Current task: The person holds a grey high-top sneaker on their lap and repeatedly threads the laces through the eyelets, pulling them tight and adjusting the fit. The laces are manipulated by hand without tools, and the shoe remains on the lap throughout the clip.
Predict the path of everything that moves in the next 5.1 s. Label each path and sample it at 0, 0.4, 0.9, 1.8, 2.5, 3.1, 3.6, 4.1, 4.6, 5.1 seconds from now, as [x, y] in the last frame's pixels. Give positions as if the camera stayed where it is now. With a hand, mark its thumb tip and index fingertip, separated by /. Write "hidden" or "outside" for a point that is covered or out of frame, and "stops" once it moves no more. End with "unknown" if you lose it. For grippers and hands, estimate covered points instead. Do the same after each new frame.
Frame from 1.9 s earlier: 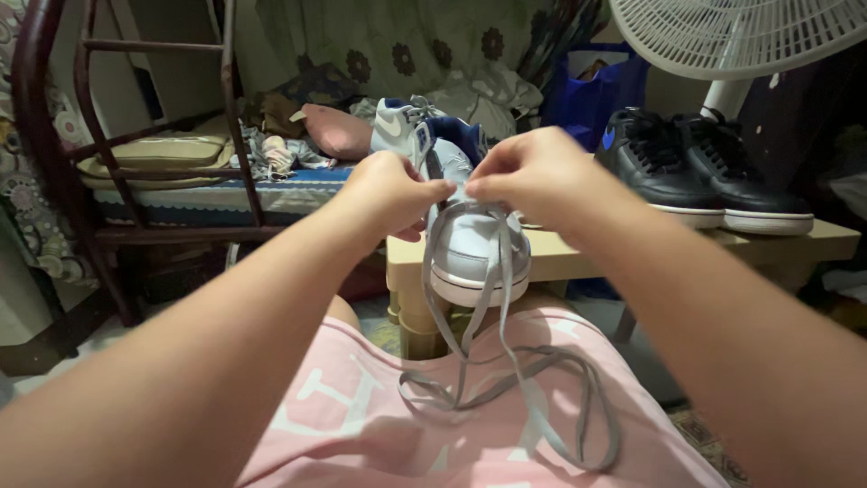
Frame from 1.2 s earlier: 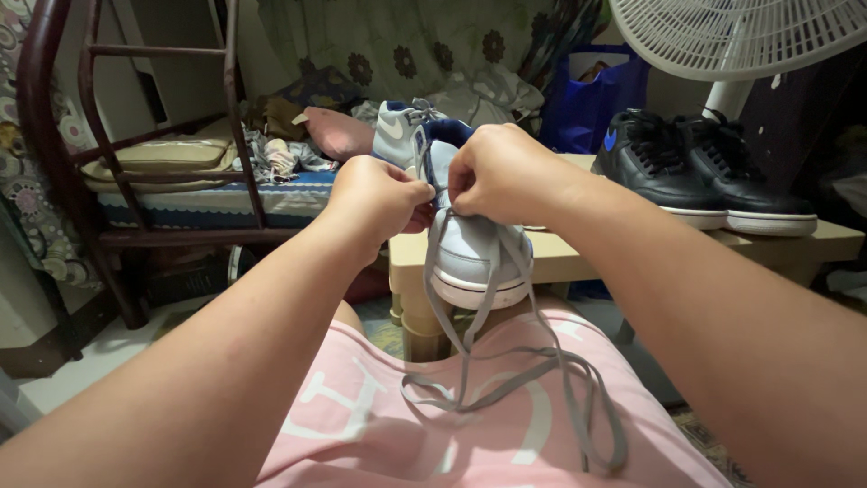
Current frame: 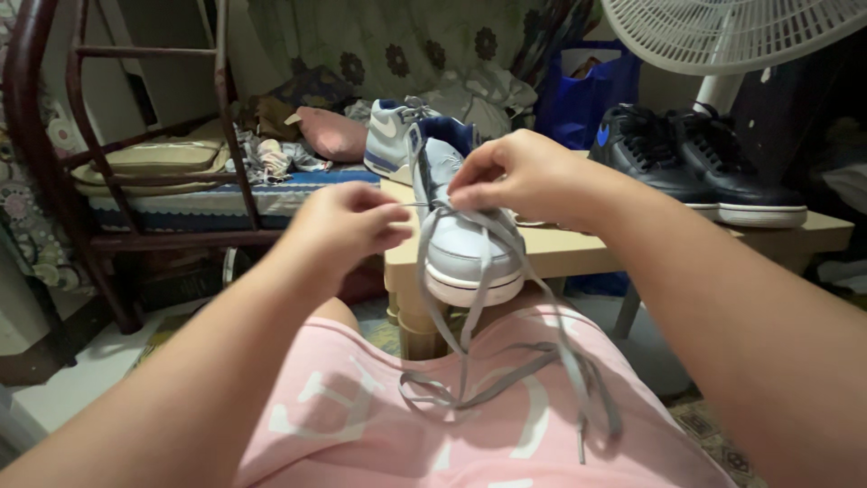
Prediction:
grey shoelace: [466, 339] [467, 326] [474, 314] [484, 318] [480, 318] [465, 333] [457, 325] [458, 330] stops
left hand: [402, 206]/[403, 209] [215, 224]/[218, 230] [432, 207]/[418, 201] [432, 217]/[423, 227] [428, 220]/[423, 233] [419, 226]/[409, 230] [292, 304]/[290, 299] [416, 217]/[407, 220] [399, 239]/[383, 223] [429, 213]/[424, 216]
right hand: [460, 206]/[455, 197] [471, 209]/[464, 201] [473, 214]/[468, 206] [515, 252]/[521, 263] [501, 272]/[503, 265] [481, 210]/[480, 198] [470, 211]/[479, 203] stops

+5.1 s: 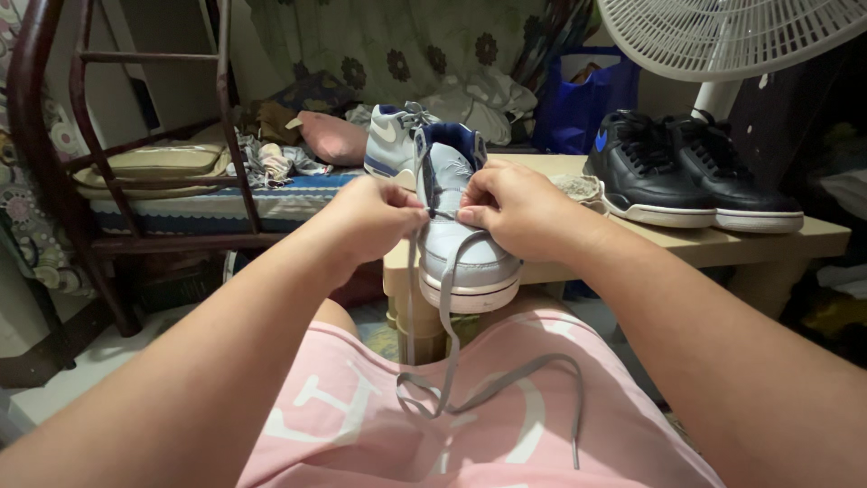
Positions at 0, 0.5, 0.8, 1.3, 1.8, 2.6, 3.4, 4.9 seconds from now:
left hand: [424, 217]/[419, 220] [397, 221]/[402, 209] [407, 219]/[401, 217] [424, 215]/[419, 211] [425, 218]/[425, 206] [416, 217]/[413, 209] [417, 213]/[410, 226] [461, 209]/[481, 196]
right hand: [462, 217]/[471, 211] [461, 219]/[471, 211] [464, 220]/[470, 212] [450, 215]/[458, 212] [443, 214]/[456, 210] [442, 209]/[449, 205] [469, 220]/[477, 213] [492, 228]/[496, 239]

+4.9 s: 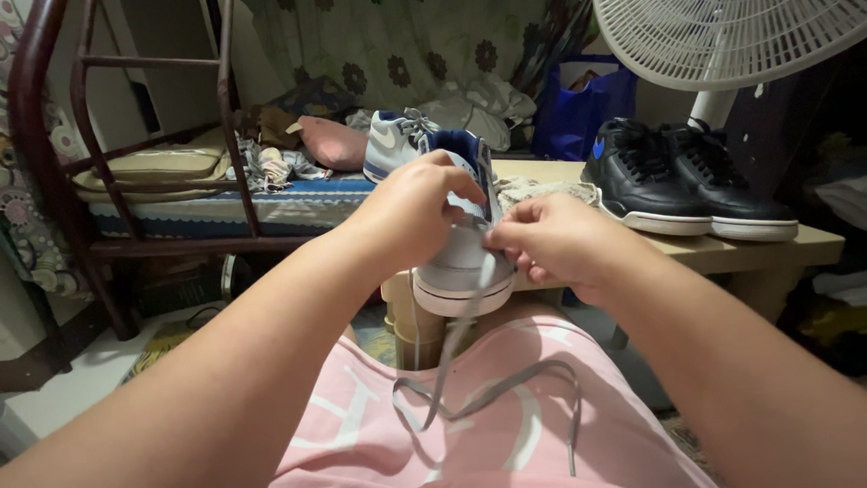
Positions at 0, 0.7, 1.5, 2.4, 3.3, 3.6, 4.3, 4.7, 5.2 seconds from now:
grey shoelace: [452, 339] [561, 133] [451, 200] [448, 230] [448, 300] [412, 312] [408, 302] stops
left hand: [458, 215]/[478, 203] [476, 141]/[478, 173] [366, 210]/[358, 192] [331, 216]/[311, 209] [472, 174]/[484, 171] [469, 203]/[470, 195] [470, 215]/[478, 210] [455, 200]/[466, 209] [464, 198]/[466, 199]
right hand: [489, 234]/[493, 245] [632, 124]/[589, 98] [567, 180]/[549, 166] [550, 193]/[541, 182] [514, 191]/[513, 185] [481, 205]/[494, 206] [496, 201]/[501, 204] stops

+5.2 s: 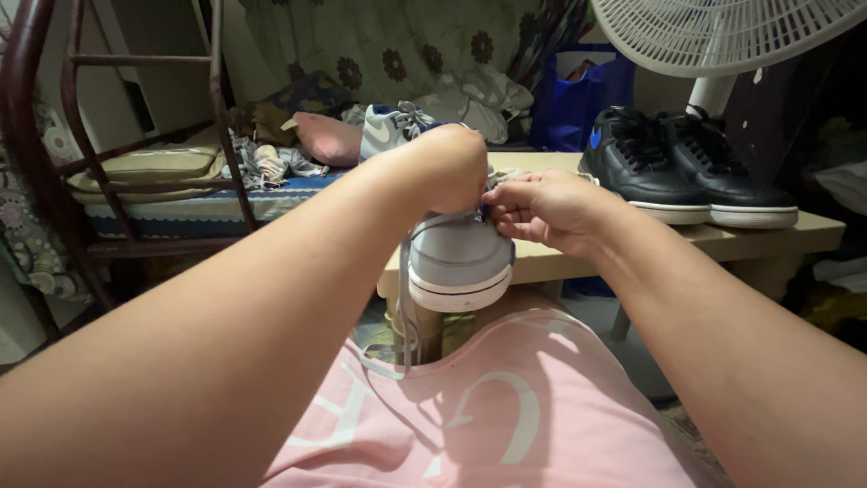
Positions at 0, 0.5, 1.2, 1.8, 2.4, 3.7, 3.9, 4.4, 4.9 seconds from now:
grey shoelace: [405, 298] [404, 297] [405, 296] [406, 294] [405, 287] [473, 219] [508, 224] [489, 220] [525, 234]
left hand: [458, 192]/[460, 193] [450, 194]/[463, 203] [462, 204]/[474, 204] [473, 202]/[475, 200] [424, 179]/[464, 167] [441, 192]/[461, 178] [419, 181]/[457, 178] [444, 193]/[472, 182] [452, 216]/[477, 175]
right hand: [490, 195]/[492, 200] [492, 195]/[498, 200] [494, 194]/[496, 199] [503, 212]/[503, 216] [503, 219]/[505, 219] [505, 226]/[513, 222] [567, 248]/[581, 247] [496, 222]/[507, 220] [591, 271]/[602, 269]

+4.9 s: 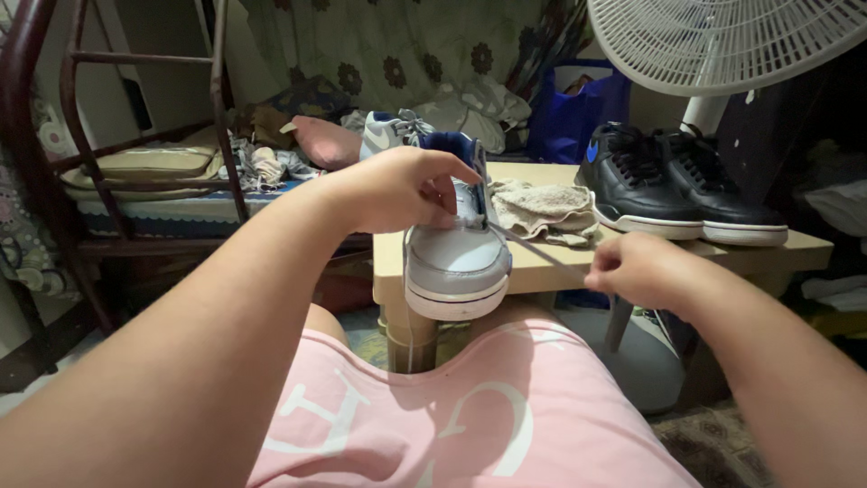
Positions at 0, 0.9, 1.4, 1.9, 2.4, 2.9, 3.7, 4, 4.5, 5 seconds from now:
grey shoelace: [522, 244] [511, 245] [512, 228] [504, 227] [496, 226] [494, 228] [527, 327] [485, 208] [499, 229] [483, 214]
left hand: [450, 224]/[476, 185] [460, 225]/[476, 182] [460, 223]/[483, 184] [460, 223]/[482, 184] [461, 223]/[481, 183] [433, 220]/[460, 176] [498, 208]/[478, 205] [399, 129]/[414, 120] [387, 173]/[394, 158] [406, 205]/[416, 184]
right hand: [586, 283]/[597, 281] [507, 211]/[503, 235] [499, 202]/[498, 228] [497, 213]/[493, 230] [504, 229]/[505, 230] [507, 231]/[507, 233] [510, 221]/[482, 202] [525, 240]/[523, 243] [551, 229]/[561, 249] [520, 231]/[499, 236]

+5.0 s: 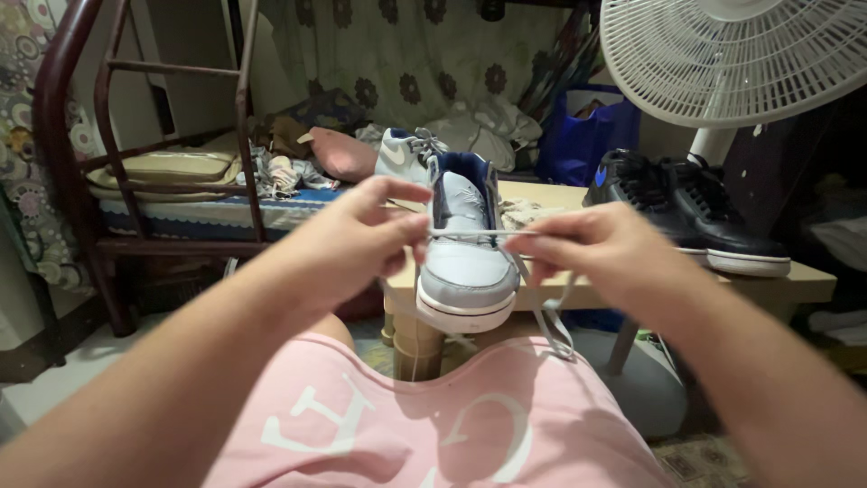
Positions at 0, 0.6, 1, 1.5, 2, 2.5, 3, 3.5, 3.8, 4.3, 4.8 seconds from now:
grey shoelace: [494, 233] [523, 314] [514, 338] [511, 330] [516, 337] [513, 339] [519, 320] [440, 224] [417, 233] [448, 233] [440, 225]
left hand: [423, 221]/[432, 202] [444, 231]/[443, 208] [455, 232]/[451, 209] [430, 223]/[425, 221] [420, 225]/[430, 221] [425, 223]/[431, 214] [416, 227]/[432, 219] [381, 219]/[388, 214] [318, 252]/[289, 215] [439, 220]/[432, 216] [321, 248]/[303, 232]
right hand: [529, 251]/[508, 254] [490, 249]/[479, 246] [465, 250]/[456, 244] [472, 223]/[468, 214] [455, 226]/[459, 220] [448, 228]/[452, 220] [458, 228]/[452, 216] [458, 223]/[458, 215] [478, 220]/[478, 216] [481, 202]/[472, 218] [517, 170]/[482, 223]

